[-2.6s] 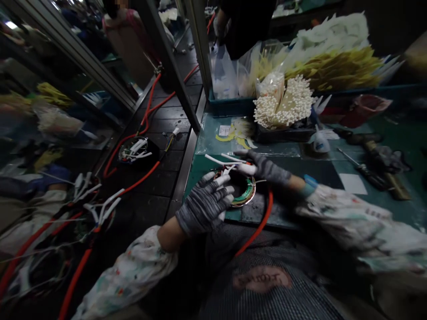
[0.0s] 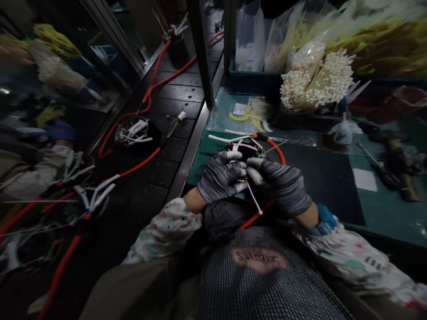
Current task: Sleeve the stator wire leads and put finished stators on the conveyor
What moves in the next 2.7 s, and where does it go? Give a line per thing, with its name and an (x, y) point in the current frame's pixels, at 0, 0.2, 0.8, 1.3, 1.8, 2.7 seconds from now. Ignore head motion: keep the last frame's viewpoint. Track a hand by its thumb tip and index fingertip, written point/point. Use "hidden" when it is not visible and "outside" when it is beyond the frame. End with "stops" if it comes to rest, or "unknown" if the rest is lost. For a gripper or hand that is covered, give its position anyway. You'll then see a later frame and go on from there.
left hand: (245, 181)/(245, 174) (247, 182)/(246, 175) (248, 183)/(245, 175) (246, 183)/(246, 170) (245, 180)/(246, 177) (244, 148)/(243, 146)
right hand: (250, 168)/(247, 161) (261, 152)/(255, 153) (255, 167)/(252, 163) (250, 177)/(245, 173) (247, 198)/(242, 200) unknown

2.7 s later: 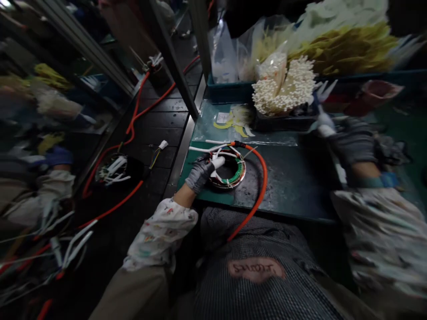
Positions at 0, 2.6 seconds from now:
copper-wound stator with orange cable: (227, 169) (259, 170)
left hand: (223, 157)/(225, 154) (279, 147)/(266, 149)

